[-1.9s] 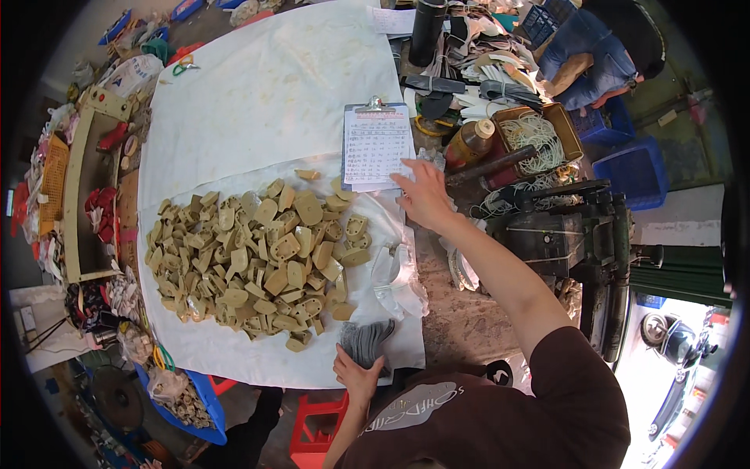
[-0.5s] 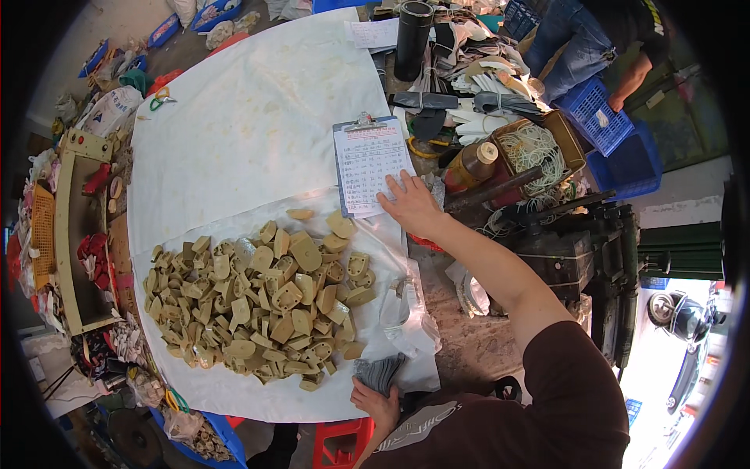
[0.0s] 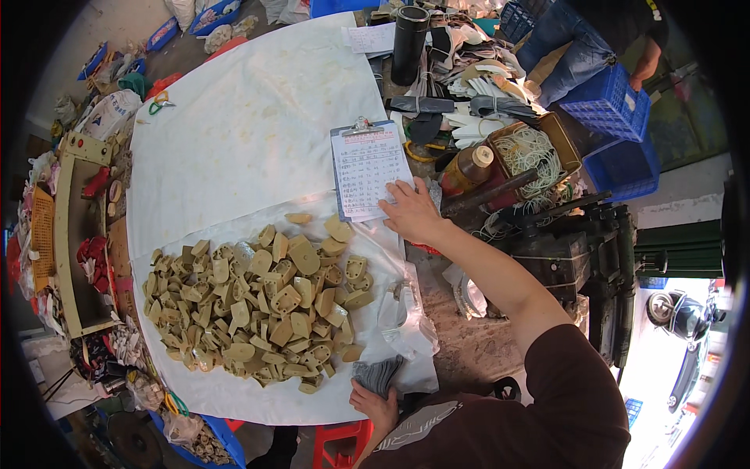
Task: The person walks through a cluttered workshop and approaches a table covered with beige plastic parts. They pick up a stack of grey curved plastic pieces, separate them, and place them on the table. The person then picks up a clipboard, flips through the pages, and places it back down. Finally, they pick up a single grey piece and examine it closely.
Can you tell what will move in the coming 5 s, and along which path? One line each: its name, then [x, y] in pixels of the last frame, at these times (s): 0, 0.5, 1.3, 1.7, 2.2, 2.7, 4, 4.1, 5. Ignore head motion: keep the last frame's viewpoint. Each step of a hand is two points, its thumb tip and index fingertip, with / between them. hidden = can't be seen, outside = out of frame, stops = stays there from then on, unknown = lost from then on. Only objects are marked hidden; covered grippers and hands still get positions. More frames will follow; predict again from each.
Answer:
stack of grey curved pieces: [376, 374] [377, 375] [360, 389] [380, 376] [383, 374] [385, 374] [384, 377] [385, 376] [382, 370]
left hand: [392, 390]/[351, 381] [393, 390]/[351, 381] [371, 401]/[345, 376] [393, 388]/[364, 369] [395, 386]/[365, 369] [399, 389]/[369, 370] [398, 390]/[368, 372] [398, 390]/[368, 372] [394, 382]/[363, 366]
right hand: [389, 220]/[383, 201] [385, 203]/[379, 190] [421, 341]/[414, 333] [423, 361]/[420, 341] [421, 289]/[421, 269] [397, 230]/[389, 216] [400, 239]/[396, 229] [401, 241]/[397, 230] [453, 299]/[448, 285]

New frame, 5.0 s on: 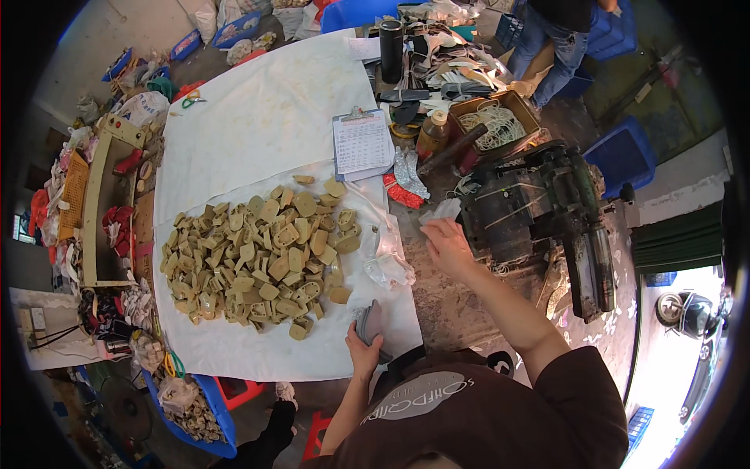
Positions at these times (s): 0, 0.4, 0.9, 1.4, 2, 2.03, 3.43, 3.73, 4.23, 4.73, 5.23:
stack of grey curved pieces: [370, 325] [369, 324] [387, 320] [433, 311] [478, 304] [478, 304] [450, 327] [418, 336] [419, 344] [421, 344] [447, 339]
stack of glittery grey curved pieces: hidden hidden hidden hidden hidden hidden [505, 305] [505, 309] [468, 297] [468, 300] [480, 310]
left hand: [381, 338]/[353, 322] [378, 337]/[354, 320] [398, 336]/[373, 311] [422, 333]/[400, 300] [461, 327]/[457, 303] [461, 325]/[457, 303] [441, 319]/[448, 316] [410, 319]/[421, 325] [416, 325]/[427, 325] [419, 325]/[433, 321] [431, 313]/[450, 311]
right hand: [430, 244]/[424, 230] [430, 267]/[425, 254] [399, 340]/[399, 314] [451, 306]/[429, 305] [483, 323]/[469, 302] [481, 325]/[469, 303] [508, 318]/[491, 303] [504, 328]/[492, 310] [470, 328]/[477, 297] [469, 330]/[480, 289] [456, 348]/[459, 334]

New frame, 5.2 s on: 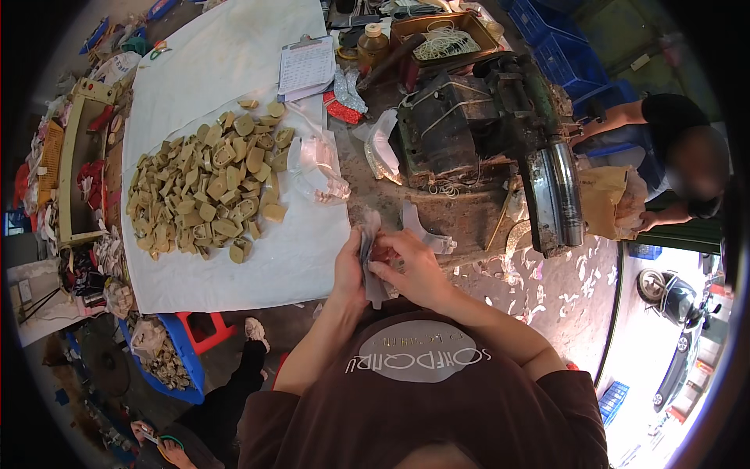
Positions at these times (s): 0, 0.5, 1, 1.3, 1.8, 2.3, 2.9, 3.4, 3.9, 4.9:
stack of grey curved pieces: [370, 256] [381, 251] [387, 256] [397, 250] [403, 250] [397, 253] [385, 251] [412, 253] [387, 246] [370, 246]
left hand: [355, 225]/[378, 225] [369, 227]/[390, 230] [385, 230]/[403, 237] [386, 231]/[405, 237] [394, 229]/[410, 238] [382, 223]/[398, 233] [389, 227]/[405, 231] [405, 228]/[428, 245] [378, 224]/[388, 236] [371, 246]/[377, 237]
right hand: [379, 265]/[381, 248] [386, 267]/[388, 255] [392, 266]/[395, 257] [396, 266]/[397, 261] [403, 266]/[400, 261] [413, 276]/[409, 276] [475, 280]/[475, 275] [424, 252]/[434, 229] [504, 299]/[503, 286] [433, 247]/[432, 229]

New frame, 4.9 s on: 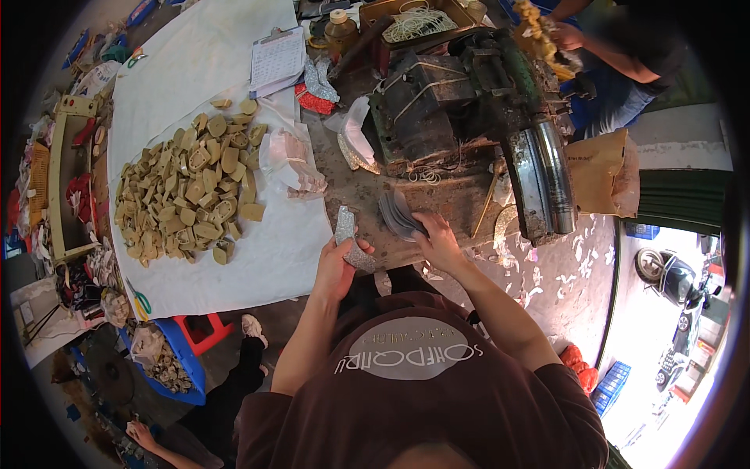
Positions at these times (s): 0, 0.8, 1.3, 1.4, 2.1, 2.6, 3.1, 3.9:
stack of grey curved pieces: [349, 240] [359, 245] [372, 237] [380, 235] [385, 235] [360, 227] [355, 240] [344, 243]
stack of glittery grey curved pieces: [400, 216] [401, 215] [403, 214] [403, 213] [422, 198] [431, 203] [441, 197] [451, 201]
left hand: [350, 240]/[356, 230] [361, 243]/[366, 234] [376, 241]/[378, 231] [383, 239]/[385, 230] [389, 237]/[393, 229] [363, 228]/[368, 215] [358, 240]/[365, 232] [347, 242]/[355, 233]
right hand: [416, 236]/[414, 218] [422, 230]/[417, 211] [423, 228]/[419, 208] [419, 236]/[415, 215] [433, 216]/[431, 200] [448, 210]/[438, 199] [452, 210]/[464, 190] [426, 247]/[421, 236]

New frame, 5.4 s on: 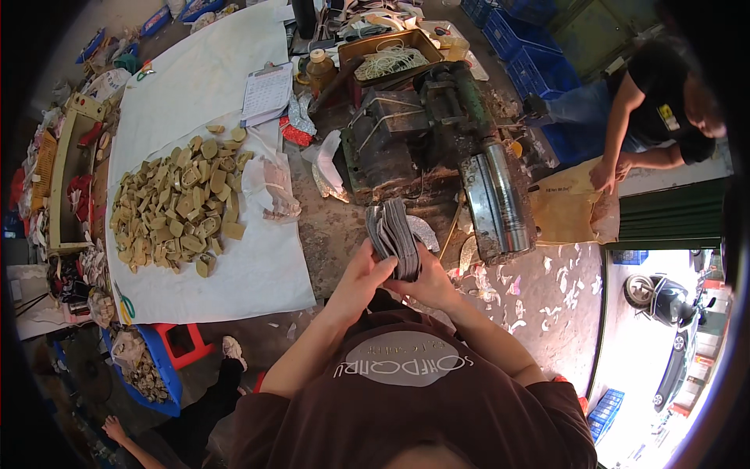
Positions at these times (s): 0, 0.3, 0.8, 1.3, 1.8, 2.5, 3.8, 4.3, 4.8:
stack of grey curved pieces: [393, 238] [389, 247] [381, 258] [408, 246] [451, 303] [520, 266] [552, 221] [480, 204] [403, 233]
left hand: [390, 257]/[392, 234] [394, 260]/[393, 234] [374, 257]/[385, 243] [409, 258]/[419, 243] [445, 178]/[453, 151] [486, 104]/[505, 113] [487, 87]/[495, 71] [478, 215]/[475, 180] [380, 275]/[411, 241]
right hand: [387, 285]/[399, 247] [389, 295]/[398, 251] [389, 296]/[400, 251] [401, 286]/[417, 254] [446, 336]/[444, 315] [514, 290]/[514, 276] [547, 243]/[548, 227] [503, 255]/[494, 207] [421, 280]/[415, 235]

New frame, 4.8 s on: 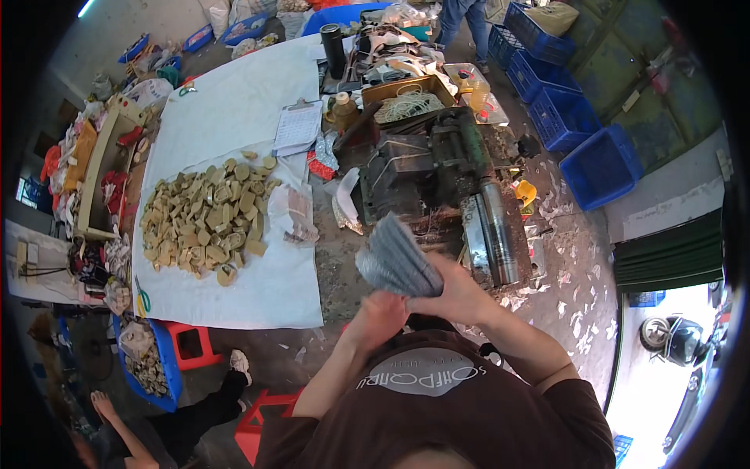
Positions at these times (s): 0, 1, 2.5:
stack of grey curved pieces: [400, 260] [319, 291] [428, 281]
pale rubber band: hidden [382, 174] [452, 267]
left hand: [374, 293]/[407, 268] [331, 293]/[328, 273] [449, 290]/[441, 259]
right hand: [411, 303]/[411, 264] [405, 180]/[392, 169] [454, 284]/[460, 274]

